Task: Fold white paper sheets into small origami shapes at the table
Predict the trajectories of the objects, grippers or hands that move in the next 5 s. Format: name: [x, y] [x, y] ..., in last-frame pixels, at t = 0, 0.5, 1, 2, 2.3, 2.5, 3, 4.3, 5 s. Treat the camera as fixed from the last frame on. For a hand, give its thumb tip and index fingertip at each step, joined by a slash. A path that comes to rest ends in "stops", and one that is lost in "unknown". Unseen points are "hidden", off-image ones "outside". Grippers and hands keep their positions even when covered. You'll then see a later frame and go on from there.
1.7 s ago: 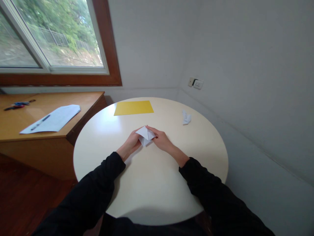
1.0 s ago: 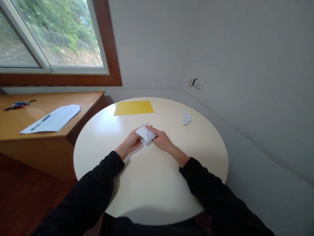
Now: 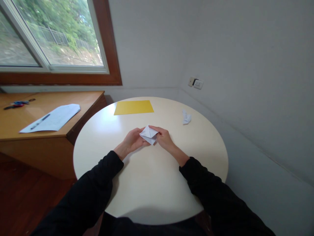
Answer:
white folded origami paper: [149, 134] [149, 137] [147, 134] [148, 130] [149, 130] [149, 130] [149, 129] [154, 126] [154, 127]
left hand: [146, 131]/[150, 129] [150, 135]/[150, 133] [149, 134]/[147, 130] [150, 134]/[148, 131] [149, 134]/[147, 132] [149, 134]/[148, 132] [150, 133]/[148, 133] [153, 136]/[151, 139] [151, 135]/[150, 139]
right hand: [157, 135]/[148, 127] [155, 137]/[147, 129] [156, 130]/[152, 124] [154, 128]/[155, 131] [153, 129]/[155, 132] [154, 128]/[155, 132] [152, 130]/[153, 132] [152, 130]/[152, 129] [153, 129]/[153, 128]

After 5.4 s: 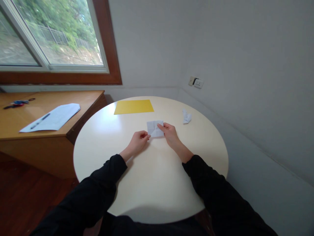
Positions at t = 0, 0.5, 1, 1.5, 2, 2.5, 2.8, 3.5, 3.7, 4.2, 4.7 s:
white folded origami paper: [155, 128] [155, 130] [154, 129] [154, 128] [152, 126] [152, 126] [152, 126] [156, 131] [155, 130] [149, 124] [148, 123]
left hand: [152, 135]/[149, 140] [152, 135]/[151, 139] [150, 135]/[149, 137] [150, 134]/[149, 136] [146, 130]/[146, 132] [144, 129]/[146, 130] [144, 129]/[146, 130] [150, 132]/[147, 141] [150, 131]/[147, 141] [145, 127]/[146, 135] [145, 126]/[146, 132]
right hand: [157, 125]/[157, 126] [158, 125]/[159, 127] [160, 122]/[160, 125] [160, 122]/[160, 124] [161, 121]/[159, 122] [160, 122]/[158, 123] [160, 122]/[158, 123] [164, 119]/[167, 129] [165, 119]/[166, 129] [159, 124]/[157, 120] [153, 132]/[150, 126]

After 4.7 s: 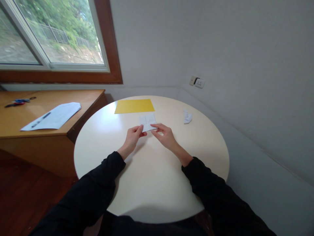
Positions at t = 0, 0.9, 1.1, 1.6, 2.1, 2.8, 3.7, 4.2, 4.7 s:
white folded origami paper: [148, 123] [150, 126] [151, 126] [153, 129] [153, 128] [152, 129] [153, 133] [150, 131] [148, 131]
left hand: [144, 125]/[146, 131] [146, 127]/[146, 125] [147, 127]/[145, 126] [146, 126]/[145, 130] [147, 127]/[144, 129] [144, 127]/[143, 125] [156, 140]/[154, 122] [153, 135]/[152, 124] [150, 134]/[151, 127]
right hand: [152, 131]/[150, 125] [157, 127]/[155, 126] [157, 125]/[155, 126] [159, 123]/[159, 129] [158, 123]/[158, 124] [158, 124]/[158, 124] [153, 127]/[152, 124] [150, 131]/[148, 123] [151, 131]/[148, 122]

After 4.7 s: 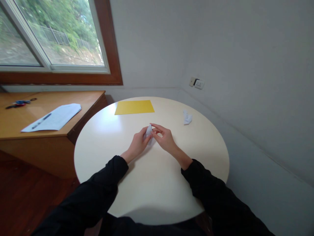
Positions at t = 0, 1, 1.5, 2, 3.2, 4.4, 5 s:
left hand: [151, 135]/[151, 128] [143, 126]/[148, 130] [144, 125]/[150, 129] [149, 133]/[151, 131] [153, 134]/[155, 130] [154, 136]/[148, 141] [150, 133]/[152, 134]
right hand: [152, 132]/[149, 124] [146, 140]/[147, 138] [148, 136]/[148, 138] [149, 134]/[151, 137] [157, 126]/[156, 129] [153, 132]/[153, 125] [152, 133]/[152, 132]

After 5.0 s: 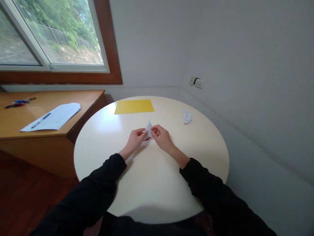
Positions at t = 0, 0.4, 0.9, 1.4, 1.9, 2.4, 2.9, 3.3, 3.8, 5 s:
left hand: [149, 132]/[152, 133] [150, 132]/[153, 132] [151, 133]/[154, 137] [149, 135]/[151, 131] [146, 135]/[146, 131] [148, 134]/[148, 129] [149, 136]/[152, 131] [152, 135]/[151, 128] [151, 133]/[149, 127] [148, 134]/[147, 125]

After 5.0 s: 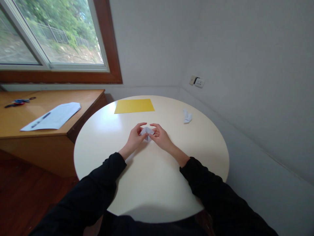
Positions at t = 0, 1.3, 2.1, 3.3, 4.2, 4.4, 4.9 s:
left hand: [148, 134]/[147, 124] [148, 130]/[147, 132] [143, 128]/[144, 127] [148, 128]/[144, 132] [147, 128]/[142, 131] [147, 128]/[142, 129] [147, 129]/[148, 128]
right hand: [149, 135]/[149, 126] [149, 136]/[150, 126] [149, 135]/[147, 130] [153, 127]/[153, 130] [153, 127]/[156, 130] stops

